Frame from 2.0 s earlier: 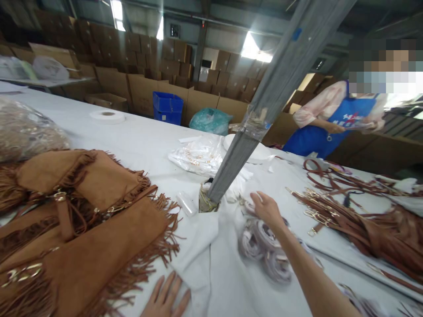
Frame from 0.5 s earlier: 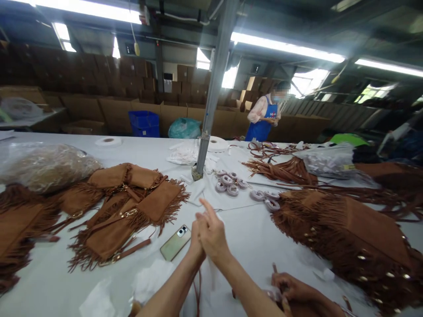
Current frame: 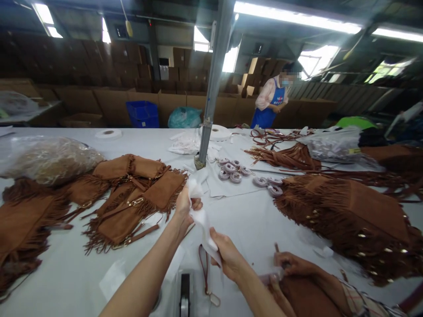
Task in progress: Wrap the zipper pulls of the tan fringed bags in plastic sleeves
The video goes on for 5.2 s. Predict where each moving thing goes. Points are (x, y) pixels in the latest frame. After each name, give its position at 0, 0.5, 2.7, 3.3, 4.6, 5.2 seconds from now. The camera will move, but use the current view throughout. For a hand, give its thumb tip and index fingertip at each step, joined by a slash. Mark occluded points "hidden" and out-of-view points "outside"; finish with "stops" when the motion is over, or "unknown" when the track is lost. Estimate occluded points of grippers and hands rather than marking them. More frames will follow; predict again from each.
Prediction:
small bunch of white plastic sleeves: (201, 217) (204, 208) hidden hidden hidden hidden
large bunch of white plastic sleeves: (213, 153) (213, 153) (213, 153) (225, 145) (212, 192) (187, 222)
left hand: (190, 179)/(191, 195) (197, 195)/(200, 209) unknown
right hand: (210, 223)/(206, 236) (212, 221)/(209, 234) (220, 157)/(220, 157) (230, 144)/(231, 147) (213, 173)/(208, 182) (189, 176)/(182, 168)

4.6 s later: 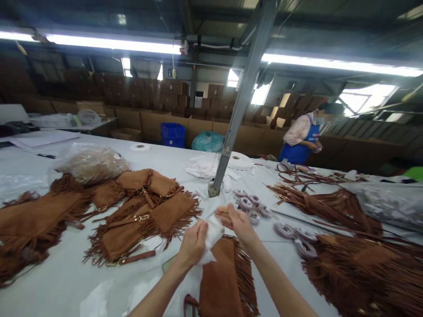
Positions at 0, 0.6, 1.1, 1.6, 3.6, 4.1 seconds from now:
large bunch of white plastic sleeves: (211, 234) (172, 267) (165, 223) (171, 253) (196, 262) (194, 278)
right hand: (215, 212)/(209, 220) (186, 211)/(184, 199) (184, 226)/(164, 215) (202, 224)/(196, 222) (190, 302)/(190, 309) (190, 309)/outside

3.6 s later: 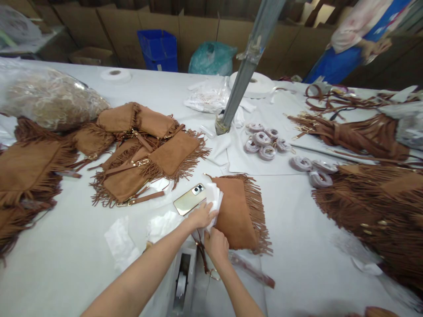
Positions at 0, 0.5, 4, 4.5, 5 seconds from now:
tan fringed bag: (93, 141) (93, 141) (93, 141) (84, 127) outside
left hand: (216, 212)/(212, 202) (160, 237)/(163, 229) unknown
right hand: (209, 232)/(209, 234) (210, 239)/(218, 245) unknown

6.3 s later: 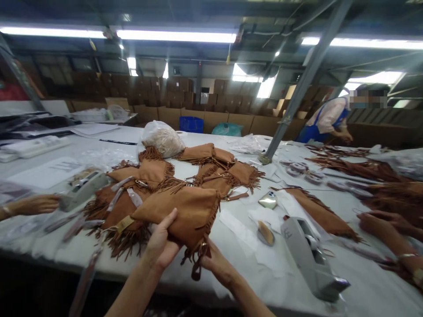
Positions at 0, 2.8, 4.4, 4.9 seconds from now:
left hand: (178, 210)/(182, 204) (209, 235)/(211, 242) unknown
right hand: (202, 258)/(192, 237) (261, 241)/(265, 248) unknown

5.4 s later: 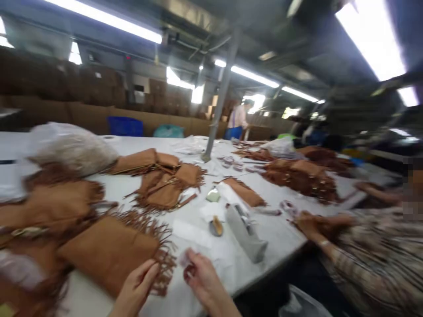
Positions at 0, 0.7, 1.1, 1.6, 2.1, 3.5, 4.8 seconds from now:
tan fringed bag: (114, 251) (106, 255) (105, 254) (111, 251) (116, 249) (103, 260) (100, 268)
clear plastic sleeve: (186, 259) (161, 254) (160, 255) (162, 255) (164, 255) outside outside
right hand: (183, 250)/(182, 255) (168, 244)/(165, 251) (165, 245)/(161, 253) unknown

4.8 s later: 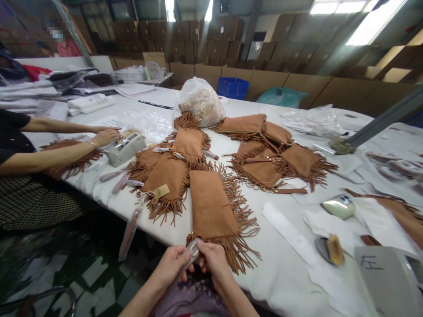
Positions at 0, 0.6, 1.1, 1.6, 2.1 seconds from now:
clear plastic sleeve: (190, 255) (184, 267) (193, 253) (195, 249) (195, 258)
left hand: (194, 249)/(192, 259) (188, 249)/(194, 261) (191, 254)/(193, 251) (191, 265)/(200, 254) (184, 258)/(188, 258)
right hand: (199, 238)/(198, 254) (193, 247)/(196, 256) (195, 248)/(194, 253) (194, 242)/(196, 254) (198, 243)/(200, 253)

